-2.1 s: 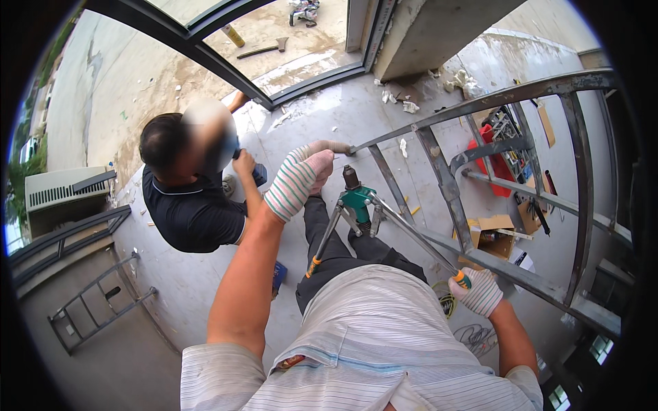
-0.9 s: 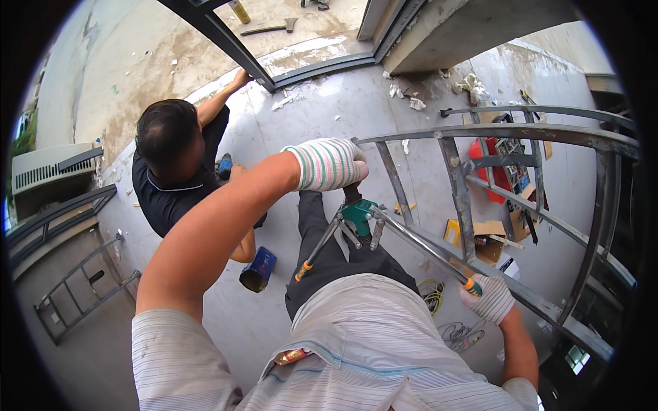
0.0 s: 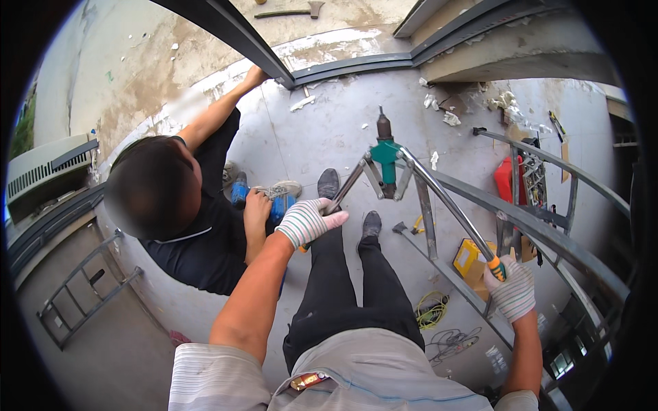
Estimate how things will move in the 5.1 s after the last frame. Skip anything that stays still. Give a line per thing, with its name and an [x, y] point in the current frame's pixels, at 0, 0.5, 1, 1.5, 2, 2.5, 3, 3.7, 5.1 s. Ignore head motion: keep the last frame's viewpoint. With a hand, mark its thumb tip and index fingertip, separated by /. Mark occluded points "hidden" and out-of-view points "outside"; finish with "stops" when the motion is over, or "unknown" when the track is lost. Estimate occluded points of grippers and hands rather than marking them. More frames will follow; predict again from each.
long-handled rivet gun with green head: [388, 164] [311, 112] [291, 102] [291, 98] [287, 100] [284, 102] [286, 99] [288, 112] [427, 244]
small metal blind rivet: [380, 110] [298, 88] hidden hidden hidden hidden hidden hidden hidden
left hand: [345, 211]/[328, 210] [307, 159]/[301, 169] [287, 147]/[283, 156] [280, 146]/[275, 154] [278, 167]/[271, 175] [296, 171]/[291, 179] [256, 161]/[249, 166] [297, 172]/[290, 183] [383, 318]/[369, 315]
right hand: [488, 269]/[496, 269] [386, 138]/[397, 139] [358, 117]/[368, 117] [355, 119]/[365, 120] [340, 133]/[350, 139] [327, 144]/[334, 151] [346, 123]/[359, 128] [310, 152]/[316, 161] [442, 343]/[445, 347]

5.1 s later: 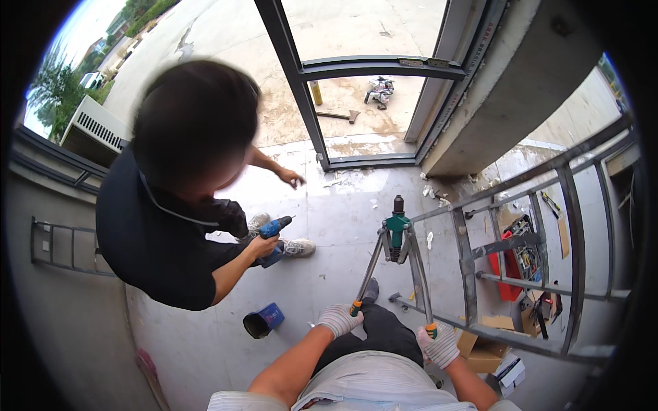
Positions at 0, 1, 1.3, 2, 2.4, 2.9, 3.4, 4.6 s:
long-handled rivet gun with green head: [397, 232] [312, 367] [306, 379] [227, 389] [172, 405] outside [113, 390] [62, 268]
left hand: [362, 315]/[351, 318] [225, 374]/[220, 381] [242, 401]/[236, 407] outside outside [178, 398]/[174, 391] [129, 373]/[126, 369] [79, 309]/[84, 311]
right hand: [418, 330]/[423, 339] [408, 382]/[413, 378] [397, 379]/[400, 376] [292, 410]/[297, 407] outside [161, 409]/[160, 406] [119, 384]/[121, 384] [72, 287]/[72, 286]

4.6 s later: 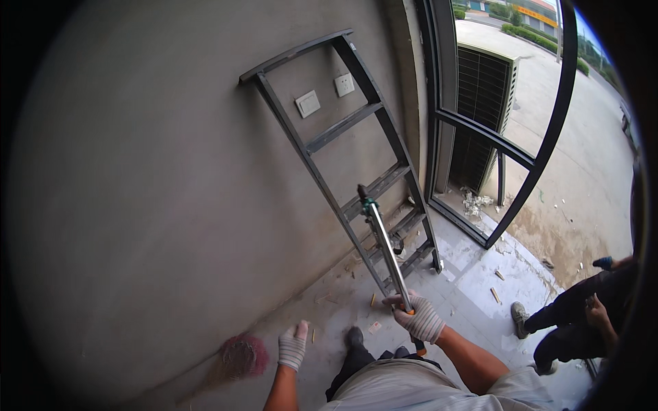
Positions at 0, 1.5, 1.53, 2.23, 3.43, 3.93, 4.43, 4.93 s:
long-handled rivet gun with green head: [376, 226] [373, 107] [371, 109] [398, 112] [478, 141] [463, 127] [455, 125] [448, 147]
dark gray metal stepladder: [350, 164] [352, 171] [350, 172] [356, 167] [382, 158] [370, 166] [363, 169] [357, 173]
left hand: [304, 322]/[308, 325] [285, 141]/[305, 150] [285, 141]/[307, 150] [333, 134]/[353, 151] [350, 137]/[349, 151] [337, 150]/[337, 165] [337, 157]/[336, 169] [300, 174]/[308, 183]
right hand: [398, 315]/[387, 305] [343, 147]/[347, 151] [340, 145]/[345, 152] [349, 137]/[359, 147] [411, 162]/[418, 170] [397, 167]/[409, 175] [400, 169]/[407, 174] [441, 215]/[434, 208]

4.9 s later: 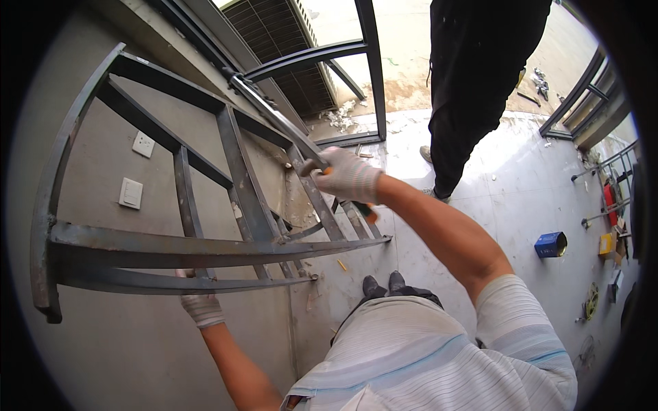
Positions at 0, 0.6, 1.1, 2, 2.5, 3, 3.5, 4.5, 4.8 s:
long-handled rivet gun with green head: [267, 111] [291, 164] [292, 178] [292, 150] [356, 141] [337, 132] [330, 149] [339, 207] [366, 155]
dark gray metal stepladder: [226, 195] [229, 203] [218, 176] [216, 179] [266, 155] [234, 220] [247, 249] [272, 246] [284, 225]
left hand: [179, 265]/[194, 263] [255, 279]/[277, 282] [262, 273]/[276, 278] [271, 271]/[283, 272] [292, 270]/[307, 272] [310, 314]/[324, 307] [309, 333]/[320, 327] [341, 314]/[361, 310] [398, 243]/[398, 248]
right hand: [319, 179]/[308, 177] [336, 246]/[337, 222] [321, 259]/[334, 234] [332, 235]/[340, 214] [361, 201]/[370, 183] [382, 210]/[386, 190] [376, 230]/[381, 209] [419, 225]/[400, 215] [444, 191]/[427, 180]

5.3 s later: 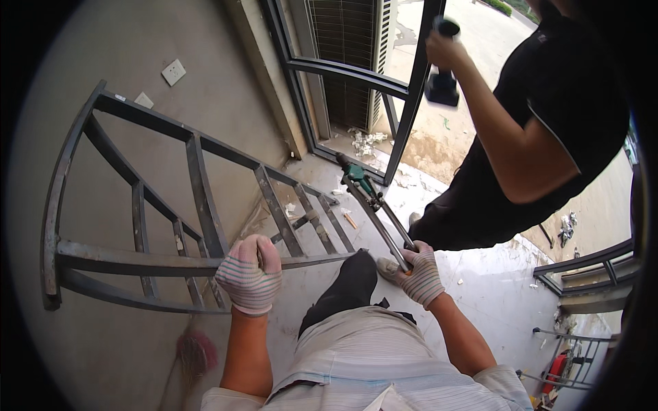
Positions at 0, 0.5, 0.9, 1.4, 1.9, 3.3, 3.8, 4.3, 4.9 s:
long-handled rivet gun with green head: [365, 191] [393, 195] [378, 164] [337, 105] [275, 74] [304, 52] [306, 55] [326, 48] [348, 68]
left hand: [260, 237]/[259, 241] [257, 213]/[258, 219] [192, 98]/[198, 111] [185, 145]/[178, 169] [200, 170]/[197, 180] [255, 127]/[243, 141] [238, 152]/[227, 166] [261, 64]/[270, 66] [290, 37]/[301, 36]
right hand: [399, 271]/[398, 252] [415, 270]/[417, 258] [411, 240]/[408, 225] [375, 166]/[368, 156] [320, 105]/[311, 102] [337, 95]/[344, 94] [335, 99]/[338, 92] [354, 80]/[348, 75] [390, 102]/[385, 95]

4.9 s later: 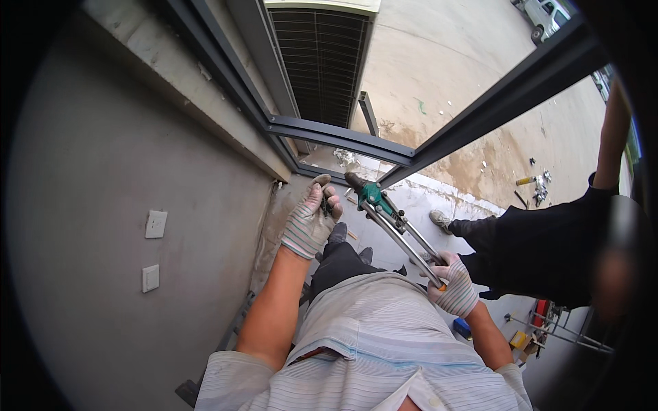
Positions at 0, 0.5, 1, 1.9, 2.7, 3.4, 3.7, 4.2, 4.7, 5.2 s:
long-handled rivet gun with green head: [381, 207] [414, 223] [420, 237] [415, 234] [457, 197] [428, 155] [422, 220] [442, 212] [448, 229] [489, 188]
small metal blind rivet: hidden hidden [421, 192] hidden hidden hidden hidden [455, 154] [473, 190] [510, 131]
left hand: [314, 185]/[327, 178] [370, 185]/[380, 192] [420, 187]/[423, 188] [409, 189]/[416, 193] [475, 113]/[471, 147] [463, 75]/[450, 105] [441, 153]/[431, 181] [407, 251]/[397, 248] [376, 191]/[373, 182] [397, 154]/[385, 148]
right hand: [430, 289]/[426, 275] [443, 308]/[443, 295] [441, 319]/[443, 306] [443, 311]/[445, 299] [446, 276]/[442, 268] [428, 262]/[417, 261] [453, 302]/[446, 304] [451, 316]/[446, 317] [473, 312]/[472, 313] [524, 290]/[528, 289]

